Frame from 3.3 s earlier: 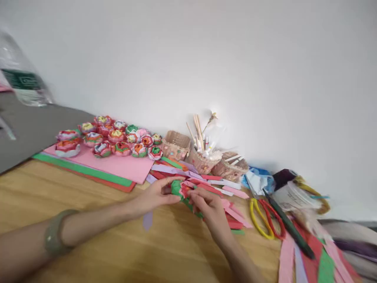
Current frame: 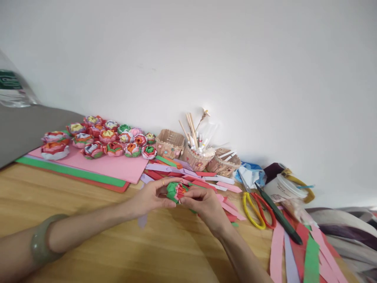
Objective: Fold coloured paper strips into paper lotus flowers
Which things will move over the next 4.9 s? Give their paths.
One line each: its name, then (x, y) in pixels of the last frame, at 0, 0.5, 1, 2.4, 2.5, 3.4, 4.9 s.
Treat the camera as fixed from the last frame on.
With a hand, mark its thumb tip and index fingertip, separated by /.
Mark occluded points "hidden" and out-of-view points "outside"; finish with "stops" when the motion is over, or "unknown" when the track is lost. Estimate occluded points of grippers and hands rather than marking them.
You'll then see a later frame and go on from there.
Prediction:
green, red and orange paper lotus flower: (177, 192) (177, 193) (176, 191) (174, 183) (175, 184) (175, 187) (174, 187)
left hand: (178, 207)/(184, 181) (179, 209)/(186, 182) (178, 206)/(183, 179) (172, 182)/(178, 172) (171, 181)/(178, 170) (177, 196)/(181, 177) (177, 195)/(181, 177)
right hand: (179, 199)/(179, 204) (179, 200)/(181, 204) (181, 195)/(179, 203) (197, 189)/(189, 185) (194, 191)/(187, 189) (180, 193)/(178, 198) (178, 190)/(178, 197)

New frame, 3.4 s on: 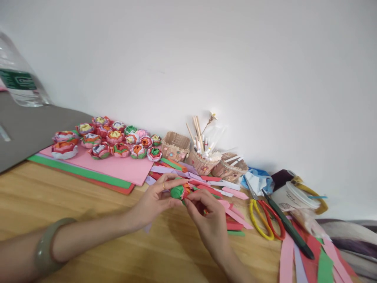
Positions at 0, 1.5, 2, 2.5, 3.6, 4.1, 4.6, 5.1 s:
left hand: (183, 201)/(188, 181) (182, 200)/(187, 182) (182, 197)/(189, 182) (181, 197)/(190, 182) (183, 200)/(190, 187) (178, 187)/(180, 170) (181, 192)/(182, 172) (184, 202)/(187, 176)
right hand: (186, 198)/(184, 204) (184, 195)/(183, 202) (189, 193)/(187, 202) (184, 198)/(187, 204) (180, 203)/(187, 206) (190, 202)/(182, 187) (193, 195)/(186, 192) (187, 196)/(185, 199)

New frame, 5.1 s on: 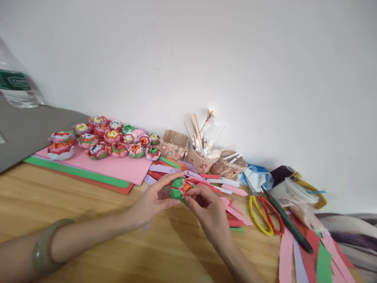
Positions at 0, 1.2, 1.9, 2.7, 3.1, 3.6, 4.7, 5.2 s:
right hand: (186, 195)/(184, 197) (189, 197)/(185, 200) (186, 194)/(185, 199) (184, 200)/(186, 206) (188, 194)/(186, 202) (187, 196)/(186, 200) (192, 195)/(186, 192) (190, 196)/(188, 203)

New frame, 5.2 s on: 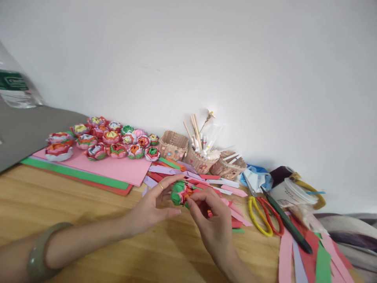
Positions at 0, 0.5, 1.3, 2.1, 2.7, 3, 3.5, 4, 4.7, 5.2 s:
left hand: (180, 207)/(184, 177) (181, 201)/(184, 185) (184, 203)/(184, 184) (183, 202)/(183, 184) (182, 205)/(185, 186) (183, 210)/(187, 187) (185, 209)/(184, 187) (180, 194)/(180, 179) (183, 200)/(186, 186) (175, 182)/(187, 191)
right hand: (189, 197)/(188, 205) (187, 196)/(185, 204) (191, 199)/(185, 203) (184, 197)/(184, 202) (185, 199)/(186, 207) (183, 202)/(187, 209) (184, 199)/(186, 205) (190, 197)/(184, 192) (190, 197)/(186, 201) (194, 193)/(190, 194)

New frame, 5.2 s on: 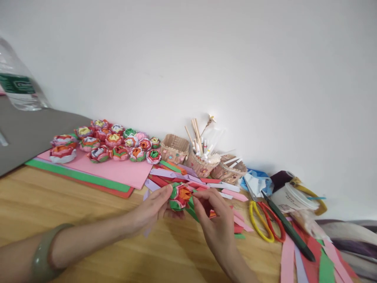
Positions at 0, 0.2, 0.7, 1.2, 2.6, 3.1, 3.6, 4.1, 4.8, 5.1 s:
left hand: (176, 185)/(188, 194) (178, 185)/(191, 197) (175, 186)/(191, 198) (171, 181)/(186, 190) (171, 187)/(180, 185) (184, 207)/(186, 184) (185, 212)/(187, 186) (184, 207)/(185, 181) (184, 213)/(188, 187) (182, 213)/(187, 186)
right hand: (195, 197)/(191, 198) (192, 206)/(183, 199) (194, 207)/(187, 196) (188, 202)/(183, 205) (181, 206)/(180, 211) (189, 200)/(185, 206) (190, 200)/(186, 206) (191, 195)/(189, 206) (190, 199)/(188, 207) (189, 199)/(187, 207)

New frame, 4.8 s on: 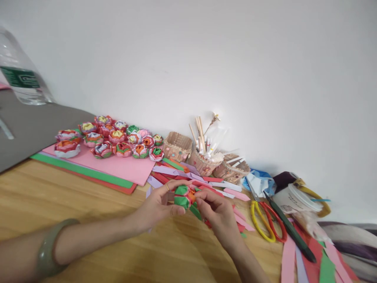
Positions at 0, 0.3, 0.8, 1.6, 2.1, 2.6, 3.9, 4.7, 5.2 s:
green, red and orange paper lotus flower: (185, 197) (185, 197) (185, 196) (185, 194) (185, 200) (186, 200) (186, 204) (183, 195) (183, 199)
right hand: (194, 197)/(191, 205) (193, 197)/(191, 205) (194, 200)/(190, 205) (197, 192)/(196, 209) (192, 204)/(193, 207) (194, 199)/(190, 203) (188, 207)/(194, 211) (200, 203)/(192, 188) (192, 202)/(189, 205)

